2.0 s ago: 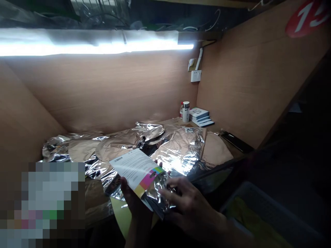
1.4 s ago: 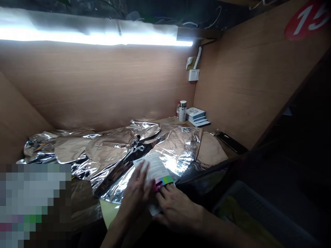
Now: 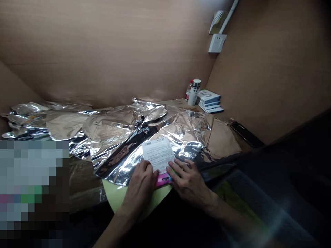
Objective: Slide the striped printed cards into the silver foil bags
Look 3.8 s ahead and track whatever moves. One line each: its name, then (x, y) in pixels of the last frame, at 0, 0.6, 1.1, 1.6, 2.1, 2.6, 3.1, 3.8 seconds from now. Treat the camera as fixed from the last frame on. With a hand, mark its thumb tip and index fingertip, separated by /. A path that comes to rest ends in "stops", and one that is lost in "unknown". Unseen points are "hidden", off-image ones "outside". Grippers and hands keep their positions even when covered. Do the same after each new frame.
white card packet with colourful stripe: (160, 161) (158, 145) (160, 150) (158, 152) (158, 152) (158, 150) (161, 147) (164, 146)
left hand: (157, 171)/(156, 173) (161, 156)/(163, 147) (153, 157)/(158, 144) (119, 170)/(124, 162) (119, 168)/(124, 161) stops
right hand: (170, 183)/(165, 171) (172, 166)/(163, 162) (172, 169)/(168, 164) (124, 187)/(118, 193) (119, 188)/(120, 190) (158, 155)/(162, 158) (165, 157)/(168, 159) (166, 155)/(168, 154)

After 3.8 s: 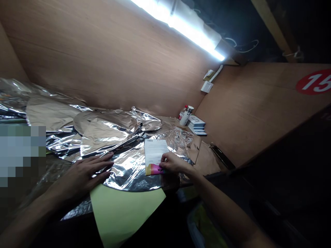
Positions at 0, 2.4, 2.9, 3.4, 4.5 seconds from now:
white card packet with colourful stripe: (157, 157) (195, 121) stops
silver foil balloon: (130, 165) (170, 155) (153, 158) (143, 156) (140, 147)
silver foil balloon sheets: (90, 131) (90, 131) (82, 126) (75, 122) (73, 126)
left hand: (110, 174)/(115, 164) (103, 173)/(106, 157) unknown
right hand: (160, 165)/(162, 165) (193, 152)/(192, 157) (179, 167)/(180, 157) (179, 170)/(178, 159) (140, 110)/(143, 114)

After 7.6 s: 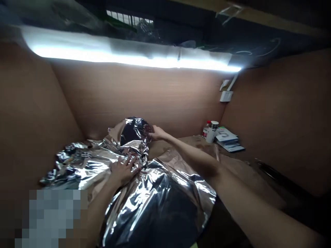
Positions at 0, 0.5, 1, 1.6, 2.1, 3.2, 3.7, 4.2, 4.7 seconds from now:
silver foil balloon: (160, 193) (181, 176) (200, 167) (217, 163) (228, 167) (260, 170) (259, 166) (264, 165) (247, 170)
silver foil balloon sheets: (106, 158) (184, 150) stops
left hand: (140, 168)/(137, 159) (154, 181)/(154, 170) (176, 177)/(174, 170) (224, 200)/(229, 186) (261, 224)/(251, 198) outside outside/(325, 233) outside/(310, 231) (237, 140)/(234, 142)
right hand: (147, 136)/(147, 133) (245, 178)/(247, 173) (259, 188)/(270, 188) (305, 200)/(298, 198) outside/(313, 245) outside outside outside outside/(305, 240)

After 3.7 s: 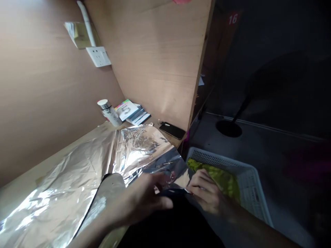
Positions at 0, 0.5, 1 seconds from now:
left hand: (167, 194)/(166, 187) (167, 184)/(162, 189) (122, 122)/(121, 124)
right hand: (192, 192)/(186, 192) (181, 199)/(176, 204) (173, 191)/(168, 188)

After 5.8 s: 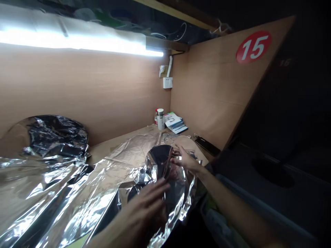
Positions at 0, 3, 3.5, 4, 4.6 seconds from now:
silver foil balloon: (163, 183) (162, 163) (164, 165) (161, 172) (162, 174)
left hand: (160, 216)/(169, 200) (147, 173)/(147, 156) (161, 183)/(160, 167) (148, 195)/(153, 191) (149, 184)/(147, 181)
right hand: (169, 159)/(170, 151) (172, 166)/(171, 173) (179, 201)/(173, 178) (183, 185)/(182, 188) (180, 172)/(179, 166)

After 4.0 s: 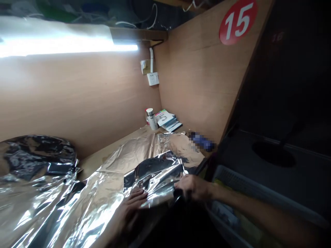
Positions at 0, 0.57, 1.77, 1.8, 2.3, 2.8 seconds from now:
silver foil balloon: (155, 179) (156, 181) (155, 185) (155, 185) (157, 173) (163, 182)
left hand: (143, 207)/(148, 200) (143, 195)/(141, 191) (147, 217)/(153, 198) (144, 211)/(151, 197) (152, 181)/(154, 170) (158, 211)/(163, 191)
right hand: (179, 190)/(179, 193) (176, 175)/(175, 169) unknown

